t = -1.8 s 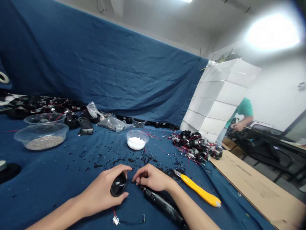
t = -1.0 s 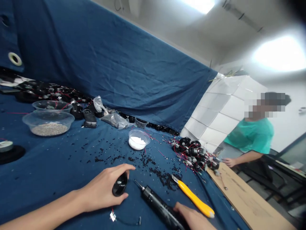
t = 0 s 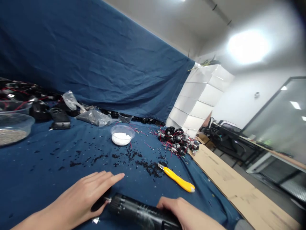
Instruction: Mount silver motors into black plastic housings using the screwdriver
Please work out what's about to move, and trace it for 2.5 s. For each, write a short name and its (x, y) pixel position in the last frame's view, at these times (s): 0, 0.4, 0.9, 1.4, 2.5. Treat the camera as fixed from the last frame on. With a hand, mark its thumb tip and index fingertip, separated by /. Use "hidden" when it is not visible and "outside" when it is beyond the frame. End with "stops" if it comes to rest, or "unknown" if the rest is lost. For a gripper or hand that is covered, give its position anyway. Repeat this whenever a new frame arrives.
black electric screwdriver: (147, 209) (145, 217) (144, 215) (145, 212) (164, 197)
round black plastic housing: (99, 202) (100, 206) (101, 202) (102, 201) (97, 185)
left hand: (102, 195)/(124, 176) (102, 198)/(124, 180) (99, 199)/(120, 182) (99, 205)/(120, 187) (107, 197)/(113, 169)

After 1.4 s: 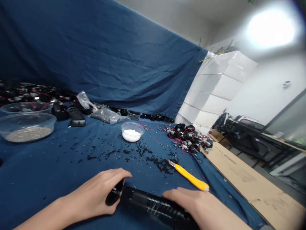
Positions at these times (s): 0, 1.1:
black electric screwdriver: (155, 206) (174, 192)
round black plastic housing: (115, 192) (110, 178)
left hand: (112, 196)/(130, 181) (119, 189)/(124, 164)
right hand: outside/(162, 211) (183, 205)/(180, 188)

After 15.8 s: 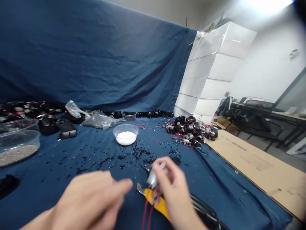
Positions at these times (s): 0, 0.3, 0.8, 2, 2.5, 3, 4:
silver motor with red wires: (153, 178) (133, 201) (129, 192) hidden hidden hidden (120, 195)
round black plastic housing: hidden hidden hidden (149, 115) (150, 115) (159, 110) (106, 160)
left hand: (109, 185)/(117, 176) (104, 155)/(105, 155) (105, 159)/(106, 159) unknown
right hand: (153, 161)/(152, 166) (121, 186)/(126, 191) (125, 196)/(126, 188) (147, 118)/(148, 114) (149, 116)/(150, 113) (155, 109)/(158, 107) (127, 175)/(121, 177)

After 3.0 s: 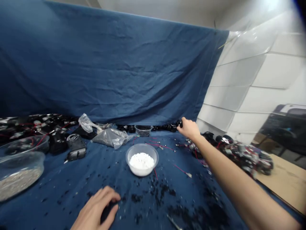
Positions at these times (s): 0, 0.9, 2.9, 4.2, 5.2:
silver motor with red wires: hidden outside hidden (188, 198) (215, 197)
round black plastic housing: (182, 125) (117, 220) hidden outside outside
left hand: (117, 206)/(120, 204) outside/(125, 204) unknown
right hand: (177, 124)/(180, 121) outside unknown

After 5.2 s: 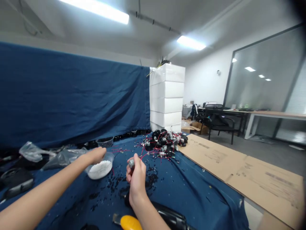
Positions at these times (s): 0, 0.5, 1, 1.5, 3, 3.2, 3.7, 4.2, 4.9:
silver motor with red wires: (131, 164) (117, 170) (101, 194) outside outside outside outside outside outside
right hand: (136, 152)/(129, 161) (108, 172)/(112, 158) (89, 197)/(94, 200) outside outside outside outside outside outside

